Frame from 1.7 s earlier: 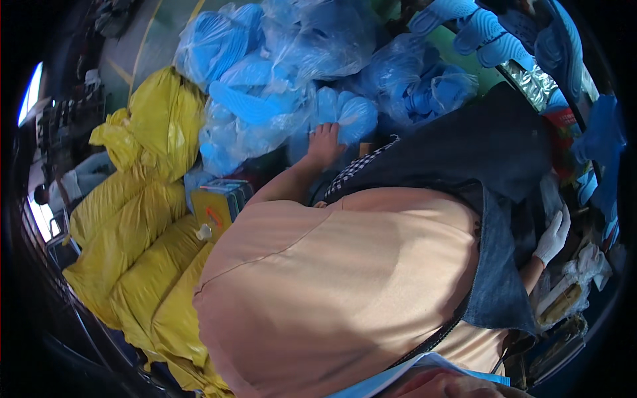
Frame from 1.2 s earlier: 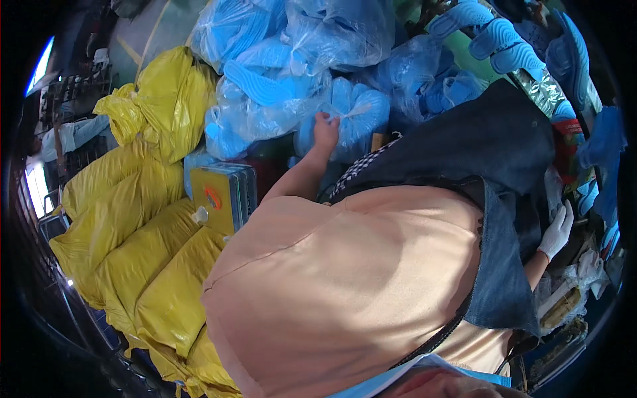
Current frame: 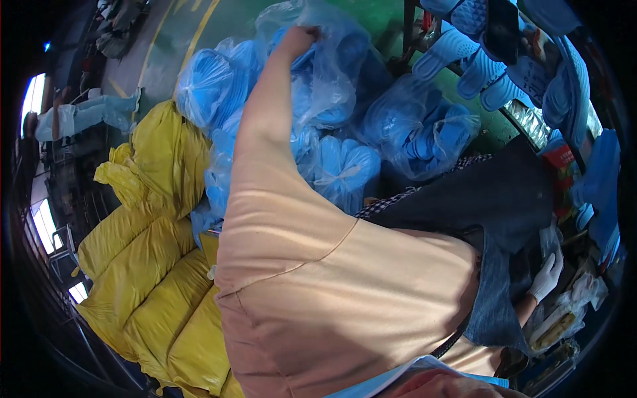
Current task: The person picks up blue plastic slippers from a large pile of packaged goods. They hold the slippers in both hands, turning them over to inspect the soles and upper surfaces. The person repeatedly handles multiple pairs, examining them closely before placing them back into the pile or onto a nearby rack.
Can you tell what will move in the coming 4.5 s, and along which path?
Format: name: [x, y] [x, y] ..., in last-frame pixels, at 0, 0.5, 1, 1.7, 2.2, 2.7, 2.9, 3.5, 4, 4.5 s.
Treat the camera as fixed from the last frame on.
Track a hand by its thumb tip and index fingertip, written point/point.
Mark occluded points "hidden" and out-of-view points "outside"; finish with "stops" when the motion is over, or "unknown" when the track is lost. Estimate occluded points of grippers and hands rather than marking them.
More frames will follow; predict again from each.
blue insole: hidden hidden [340, 76] [404, 113] [273, 81] [300, 65] [304, 73] [459, 132] [553, 217] [560, 215]
left hand: [317, 36]/[318, 31] [318, 56]/[302, 49] [323, 76]/[348, 55] [390, 103]/[424, 67] [265, 79]/[274, 56] [292, 63]/[295, 50] [297, 68]/[298, 57] [433, 146]/[453, 112] [527, 215]/[541, 191] [531, 218]/[545, 185]
right hand: [554, 255]/[558, 250] [554, 246]/[558, 241] [554, 234]/[558, 228] [554, 241]/[557, 235] [553, 239]/[557, 233] [553, 245]/[556, 239] [554, 245]/[559, 239] [553, 228]/[542, 209] [571, 229]/[560, 217] [576, 231]/[564, 228]

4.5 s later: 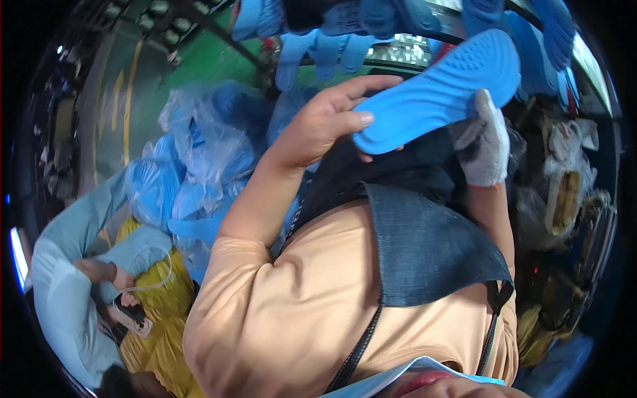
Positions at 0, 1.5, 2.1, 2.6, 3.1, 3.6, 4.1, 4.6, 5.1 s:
blue insole: [438, 97] [463, 110] [467, 114] [461, 106] [468, 101] [421, 94] [456, 94] stops
stack of blue insoles: hidden hidden [222, 100] [193, 131] [185, 122] [386, 36] [405, 57] [406, 54] [423, 66]
left hand: [378, 122]/[396, 87] [225, 108]/[218, 120] [213, 101]/[222, 96] [178, 131]/[177, 134] [155, 121]/[157, 95] outside [431, 60]/[433, 39] [425, 50]/[424, 32] [448, 67]/[444, 53]
right hand: [481, 98]/[469, 106] [500, 112]/[479, 103] [503, 118]/[482, 108] [500, 115]/[478, 110] [487, 112]/[476, 97] [450, 86]/[439, 48] [489, 86]/[458, 63] [479, 89]/[466, 61] [481, 97]/[462, 70]

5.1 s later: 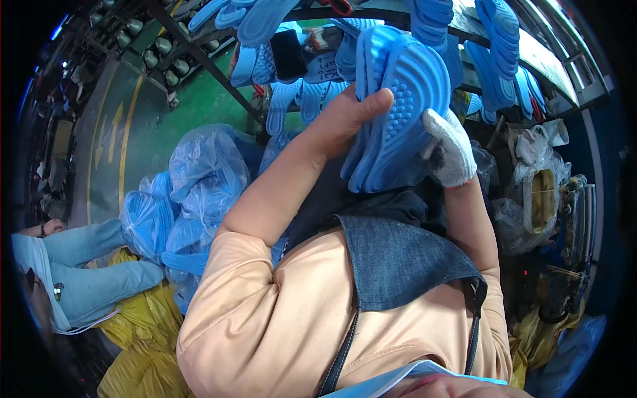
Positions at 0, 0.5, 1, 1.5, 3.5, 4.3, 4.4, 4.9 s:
stack of blue insoles: [376, 99] [393, 106] [402, 104] [383, 84] [385, 111] [394, 113] [392, 108] [380, 114]
blue insole: hidden hidden hidden hidden hidden [321, 90] [280, 124] [210, 198]
left hand: [389, 94]/[395, 86] [388, 95]/[374, 62] [373, 91]/[371, 64] [361, 75]/[356, 56] [375, 104]/[365, 92] [301, 89]/[301, 88] [264, 118]/[266, 116] [199, 187]/[197, 186]
right hand: [426, 114]/[412, 97] [419, 109]/[413, 86] [436, 98]/[431, 86] [421, 80]/[420, 61] [417, 89]/[389, 88] [413, 91]/[382, 92] [410, 94]/[376, 94] [397, 100]/[363, 97]

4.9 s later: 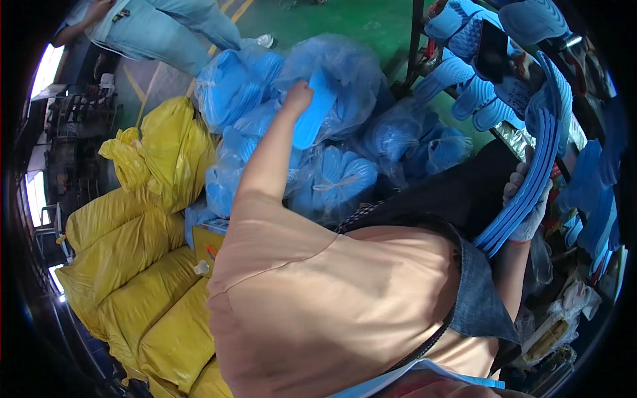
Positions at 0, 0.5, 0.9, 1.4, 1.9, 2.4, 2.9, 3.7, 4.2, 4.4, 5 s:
stack of blue insoles: [532, 179] [534, 171] [534, 165] [534, 161] [533, 154] [535, 159] [534, 166] [532, 173] [524, 181] [527, 195] [533, 204]
blue insole: [315, 107] [300, 77] hidden hidden hidden hidden hidden hidden hidden hidden hidden
stack of blue insoles: hidden hidden hidden hidden hidden [318, 77] [299, 45] [353, 73] [490, 125] [510, 153] [500, 160]
left hand: [311, 90]/[309, 89] [314, 58]/[317, 55] [345, 63]/[347, 59] [322, 49]/[315, 49] [307, 70]/[301, 72] [314, 61]/[310, 66] [297, 47]/[278, 39] [315, 48]/[331, 15] [476, 81]/[486, 77] [507, 120]/[515, 116] [492, 128]/[505, 141]
right hand: [551, 184]/[530, 152] [546, 176]/[528, 151] [549, 175]/[529, 148] [546, 172]/[528, 148] [544, 173]/[529, 150] [549, 180]/[532, 155] [551, 189]/[532, 165] [547, 190]/[524, 169] [554, 184]/[532, 163] [555, 194]/[536, 172] [561, 200]/[538, 179]

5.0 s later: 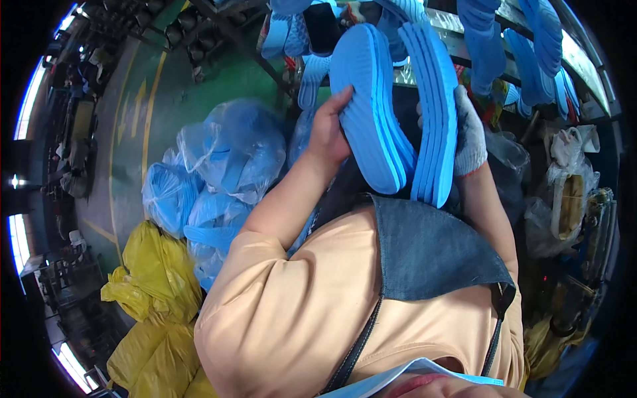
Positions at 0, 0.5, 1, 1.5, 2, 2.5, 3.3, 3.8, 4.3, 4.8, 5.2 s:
stack of blue insoles: [437, 114] [438, 113] [448, 116] [469, 113] [514, 179] [503, 208] [500, 192] stops
stack of blue insoles: [371, 107] [366, 105] [353, 106] [391, 112] [404, 126] [399, 139] stops
stack of blue insoles: hidden hidden hidden hidden hidden hidden [389, 36] [393, 34] [369, 57] [329, 81] [464, 75]
left hand: [345, 89]/[369, 88] [337, 76]/[362, 75] [338, 85]/[350, 83] [386, 86]/[392, 85] [416, 102]/[419, 102] [418, 137]/[410, 118] [388, 10]/outside outside [340, 17]/[355, 9] [299, 65]/[302, 44] [263, 176]/[262, 182]
right hand: [461, 86]/[426, 91] [461, 83]/[429, 87] [473, 89]/[444, 91] [495, 92]/[467, 90] [537, 168]/[524, 153] [517, 202]/[515, 192] [527, 198]/[532, 177] [527, 207]/[534, 183] [519, 165]/[514, 136] [349, 82]/[345, 77] [494, 73]/[474, 74]

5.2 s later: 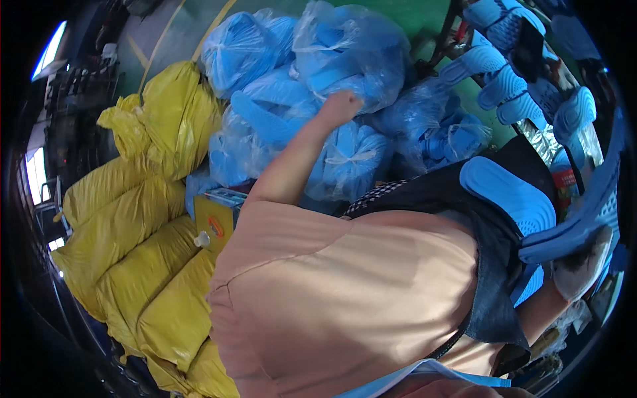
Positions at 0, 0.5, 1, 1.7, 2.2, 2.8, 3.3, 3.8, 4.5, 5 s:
stack of blue insoles: [587, 214] [584, 187] [582, 181] [593, 191] [571, 195] [562, 194] [572, 194] [569, 197] [572, 192] [574, 196]
blue insole: [265, 117] [261, 118] [309, 74] [597, 147] [578, 172] [566, 177] [580, 176] [587, 173] [587, 166] [593, 175]
left hand: [362, 102]/[354, 105] [273, 127]/[263, 133] [303, 54]/[305, 44] [586, 72]/[606, 113] [582, 120]/[591, 127] [590, 135]/[592, 132] [595, 172]/[601, 146] [587, 176]/[596, 151] [585, 170]/[593, 154] [587, 173]/[595, 149]
right hand: [600, 239]/[591, 220] [588, 220]/[586, 207] [586, 222]/[578, 220] [610, 201]/[597, 186] [599, 199]/[590, 179] [596, 197]/[585, 174] [597, 205]/[587, 171] [595, 206]/[583, 167] [595, 207]/[582, 170] [596, 216]/[586, 175]

